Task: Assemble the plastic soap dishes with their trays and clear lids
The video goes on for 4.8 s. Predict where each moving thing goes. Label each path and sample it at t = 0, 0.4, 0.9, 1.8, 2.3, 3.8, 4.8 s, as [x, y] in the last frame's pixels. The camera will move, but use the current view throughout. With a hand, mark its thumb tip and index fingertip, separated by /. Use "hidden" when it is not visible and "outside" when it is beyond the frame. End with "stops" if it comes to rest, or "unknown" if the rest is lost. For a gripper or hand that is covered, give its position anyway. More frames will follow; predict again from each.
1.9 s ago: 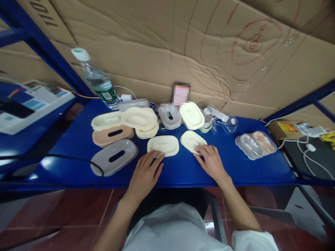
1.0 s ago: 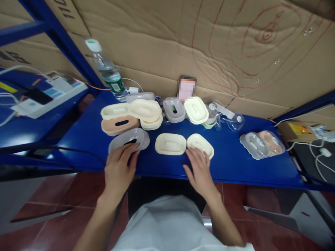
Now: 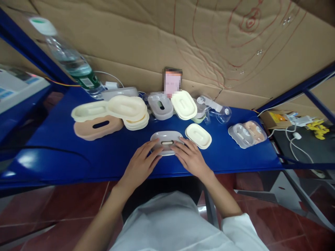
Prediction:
gray slotted soap dish: [167, 142] [167, 143] [167, 144] [170, 149] [169, 149] [228, 139] [228, 139]
cream soap tray: [198, 136] [198, 136] [198, 136] [198, 136] [198, 136] [196, 132] [160, 143]
cream soap tray: [184, 105] [184, 105] [184, 105] [184, 105] [184, 105] [184, 105] [199, 124]
clear plastic lid: [215, 116] [215, 116] [215, 115] [169, 146] [169, 147] [228, 138] [228, 138]
left hand: [159, 156]/[165, 148] [160, 156]/[165, 150] [160, 157]/[166, 152] [161, 159]/[164, 147] [162, 159]/[163, 148] [163, 159]/[166, 148] [158, 155]/[160, 154]
right hand: [177, 156]/[167, 148] [203, 125]/[207, 117] [214, 122]/[217, 117] [178, 161]/[175, 150] [179, 161]/[173, 150] [189, 149]/[186, 137] [204, 143]/[202, 137]

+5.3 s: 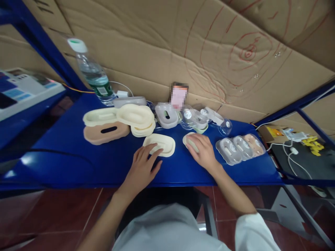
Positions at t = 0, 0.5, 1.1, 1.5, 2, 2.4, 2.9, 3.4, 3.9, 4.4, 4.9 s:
gray slotted soap dish: [166, 114] [177, 113] [199, 144] [194, 141] [183, 155] [172, 173] [175, 165] [174, 167] [173, 167] [180, 164] [206, 144]
cream soap tray: [159, 145] [153, 141] stops
clear plastic lid: [187, 119] [187, 119] [187, 119] [187, 119] [187, 119] [187, 119] [187, 136] [174, 165] [174, 165] [180, 162] [207, 143]
left hand: [159, 160]/[163, 151] [161, 165]/[165, 158] [162, 163]/[165, 158] [161, 164]/[165, 158] [164, 167]/[172, 159] [159, 179]/[161, 176] [165, 177]/[167, 171] [164, 177]/[165, 162] [163, 177]/[164, 163] [164, 174]/[166, 160] [152, 155]/[155, 149]
right hand: [186, 146]/[183, 136] [185, 130]/[183, 119] [203, 161]/[203, 152] [194, 154]/[192, 143] [190, 170]/[184, 160] [184, 133]/[188, 120] [193, 153]/[193, 139] [185, 182]/[179, 170] [182, 184]/[178, 175] [188, 179]/[186, 170] [196, 135]/[198, 122]

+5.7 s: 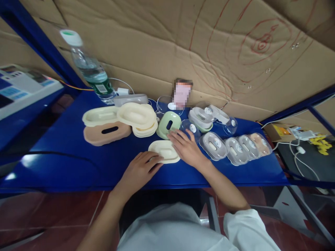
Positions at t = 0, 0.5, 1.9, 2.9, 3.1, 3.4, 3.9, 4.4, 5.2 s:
green slotted soap dish: [169, 125] [183, 131] [166, 151] [164, 158] [163, 158] [164, 159] [265, 163] [259, 157] [259, 152]
clear plastic lid: [191, 130] [191, 130] [182, 125] [165, 155] [164, 155] [164, 157] [268, 163] [261, 156] [260, 151]
left hand: [160, 162]/[163, 160] [160, 163]/[161, 162] [163, 164]/[166, 149] [164, 168]/[162, 143] [163, 169]/[162, 144] [164, 169]/[162, 145] [162, 171]/[162, 147] [163, 166]/[166, 151] [163, 165]/[166, 154]
right hand: [176, 144]/[167, 136] [176, 141]/[174, 134] [179, 143]/[175, 132] [165, 173]/[156, 162] [165, 173]/[157, 161] [166, 173]/[159, 159] [253, 171]/[272, 163] [255, 161]/[264, 154] [199, 123]/[197, 111]

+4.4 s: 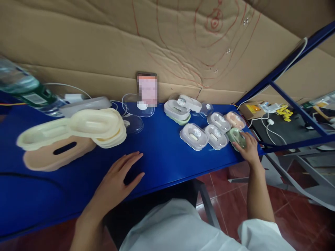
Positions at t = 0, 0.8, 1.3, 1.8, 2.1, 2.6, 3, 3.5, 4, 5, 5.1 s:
cream soap tray: [96, 123] [96, 123] [96, 123] [96, 123] [96, 123] [95, 121] [113, 119] [161, 161] hidden hidden hidden
pink slotted soap dish: [60, 151] [60, 151] [60, 151] [57, 152] [65, 153] [83, 162] [86, 171] [146, 150] [160, 156] [144, 162] [145, 161]
clear plastic lid: [181, 104] [181, 104] [181, 104] [181, 104] [181, 104] [181, 104] [181, 104] [181, 104] [181, 104] [169, 144] [159, 165]
left hand: [141, 172]/[142, 155] [141, 170]/[144, 157] [141, 169]/[145, 158] [83, 166]/[57, 152] [71, 172]/[58, 162] [78, 184]/[71, 175] [75, 195]/[65, 189] [138, 166]/[135, 159] [153, 169]/[151, 163] [141, 172]/[136, 161] [141, 172]/[134, 158]
right hand: [234, 142]/[241, 133] [175, 117]/[170, 105] [169, 130]/[162, 124] [139, 166]/[131, 162] [120, 163]/[95, 161] [94, 134]/[98, 120] [116, 140]/[114, 121] [167, 169]/[166, 149] [173, 165]/[167, 155] [174, 147]/[173, 126] [169, 170]/[163, 148]

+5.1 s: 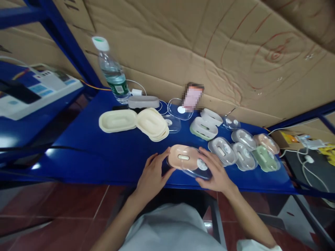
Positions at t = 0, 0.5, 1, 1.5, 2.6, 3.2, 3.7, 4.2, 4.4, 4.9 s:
gray slotted soap dish: [204, 128] [204, 128] [204, 128] [204, 128] [204, 122] [175, 156] [177, 170] [176, 156] [181, 164] [183, 165]
cream soap tray: [151, 122] [151, 122] [151, 122] [151, 122] [151, 122] [151, 122] [150, 122] [180, 171] hidden hidden
pink slotted soap dish: [183, 158] [182, 158] [200, 159] [266, 151] [263, 147] stops
clear plastic lid: [195, 165] [184, 159] [201, 160] [268, 151] [265, 147] stops
left hand: [172, 166]/[170, 152] [171, 168]/[171, 153] [173, 171]/[174, 155] [174, 170]/[177, 161] [172, 170]/[175, 160] [172, 169]/[175, 161] [174, 185]/[176, 179] [172, 173]/[177, 167] [176, 176]/[180, 171] [172, 176]/[178, 169]
right hand: [197, 173]/[198, 151] [185, 172]/[182, 151] [201, 175]/[206, 151] [257, 152]/[271, 147] [203, 133]/[201, 128] [188, 149]/[180, 142] [158, 137]/[153, 134] [195, 176]/[187, 172] [195, 178]/[194, 164] [212, 165]/[207, 152]

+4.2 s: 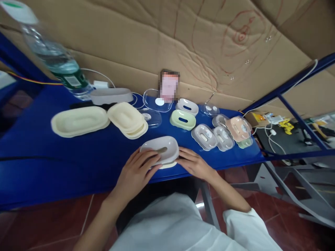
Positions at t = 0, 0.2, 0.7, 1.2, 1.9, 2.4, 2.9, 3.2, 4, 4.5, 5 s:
gray slotted soap dish: [160, 150] [165, 157] [166, 158] [167, 158] [168, 157] [158, 159] [174, 163] [238, 154] [229, 112] stops
clear plastic lid: [210, 109] [210, 109] [210, 109] [208, 110] [190, 139] [158, 157] [175, 162] [240, 153] [229, 110] stops
left hand: [158, 167]/[162, 161] [163, 170]/[167, 164] [159, 171]/[164, 163] [158, 169]/[161, 167] [159, 171]/[160, 158] [157, 169]/[154, 148] [157, 170]/[159, 153] [158, 166]/[159, 152] [154, 160]/[156, 154] [155, 160]/[157, 154] [148, 162]/[152, 152]
right hand: [182, 166]/[174, 164] [183, 168]/[180, 155] [197, 153]/[191, 141] [209, 117]/[206, 104] [187, 149]/[184, 124] [152, 173]/[151, 146] [181, 176]/[176, 158] [238, 166]/[251, 148] [231, 112]/[229, 110] [198, 126]/[192, 119] [157, 148]/[151, 134]

